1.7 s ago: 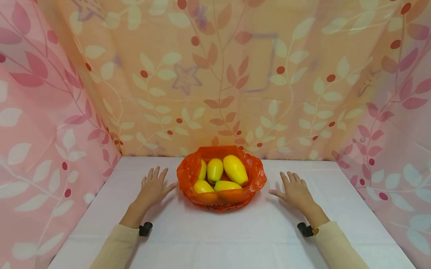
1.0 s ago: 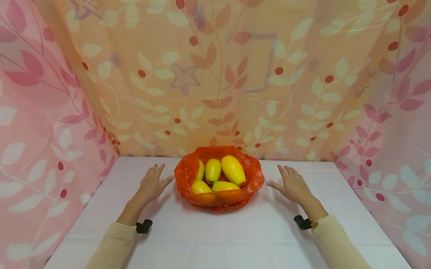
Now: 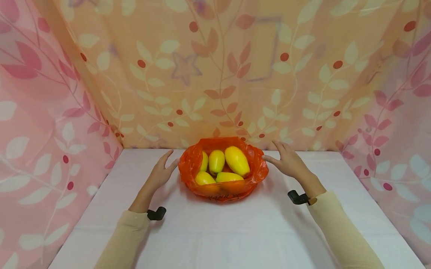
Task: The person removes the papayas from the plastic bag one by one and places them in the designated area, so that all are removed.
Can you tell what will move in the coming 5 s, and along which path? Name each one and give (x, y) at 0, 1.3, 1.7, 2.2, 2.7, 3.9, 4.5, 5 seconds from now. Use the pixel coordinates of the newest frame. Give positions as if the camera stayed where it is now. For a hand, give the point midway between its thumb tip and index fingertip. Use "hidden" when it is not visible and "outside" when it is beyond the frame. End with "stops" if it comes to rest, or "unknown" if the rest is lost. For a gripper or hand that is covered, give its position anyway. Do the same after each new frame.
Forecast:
left hand: (174, 155) (187, 154) (191, 157) (190, 159) stops
right hand: (268, 149) (239, 146) (235, 148) (232, 152) (229, 154) stops

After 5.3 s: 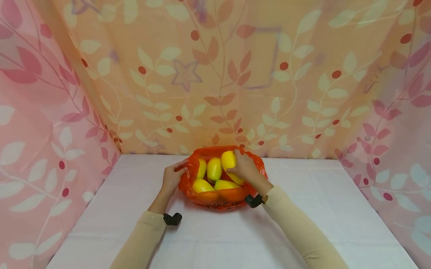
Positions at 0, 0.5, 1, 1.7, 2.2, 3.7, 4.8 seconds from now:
large yellow papaya: (233, 167) (233, 164) (236, 159) (243, 156) (251, 151) (274, 148) (276, 157)
right hand: (229, 161) (230, 158) (234, 153) (243, 150) (252, 145) (273, 142) (276, 152)

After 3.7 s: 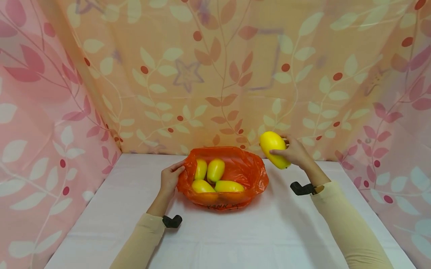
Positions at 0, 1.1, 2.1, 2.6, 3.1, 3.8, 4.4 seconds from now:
large yellow papaya: (275, 149) (277, 158) (276, 167) stops
right hand: (274, 143) (277, 153) (275, 160) (276, 159) (278, 158) (283, 158) (283, 151)

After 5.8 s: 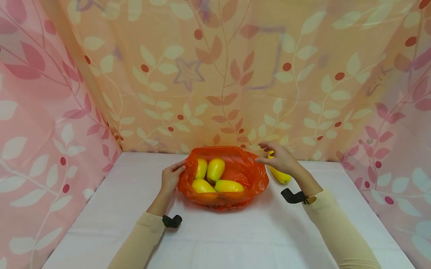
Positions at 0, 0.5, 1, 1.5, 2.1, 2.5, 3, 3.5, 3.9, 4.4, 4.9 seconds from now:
yellow papaya with greenish tip: (229, 187) (229, 187) (229, 187) (229, 187) (229, 187) (229, 187) (228, 187) (229, 187) (228, 186) (229, 182) (232, 175)
right hand: (256, 153) (241, 161) (232, 167) (226, 177) (225, 185) (226, 188) (225, 189) (225, 189) (225, 188) (226, 183) (229, 174)

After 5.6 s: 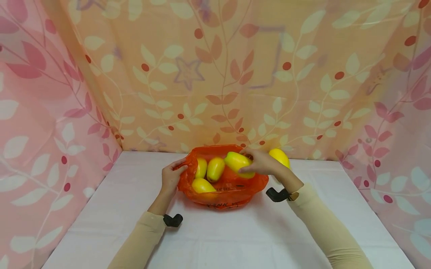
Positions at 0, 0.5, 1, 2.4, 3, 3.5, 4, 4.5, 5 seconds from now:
yellow papaya with greenish tip: (240, 164) (248, 157) (256, 151) (286, 146) (295, 150) (298, 152) (301, 156) (301, 162) (298, 163)
right hand: (238, 164) (246, 156) (255, 150) (288, 143) (296, 146) (299, 149) (302, 153) (301, 159) (299, 161)

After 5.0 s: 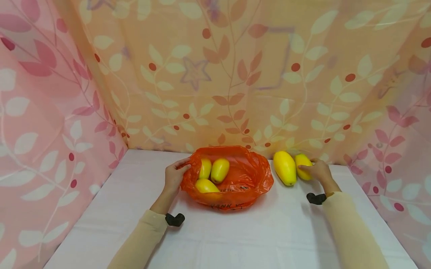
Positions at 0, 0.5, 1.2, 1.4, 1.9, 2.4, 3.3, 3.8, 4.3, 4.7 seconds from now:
right hand: (306, 164) (308, 163) (312, 158) (311, 153) (299, 147) (288, 146) (266, 150) (254, 152) (241, 154) (230, 158)

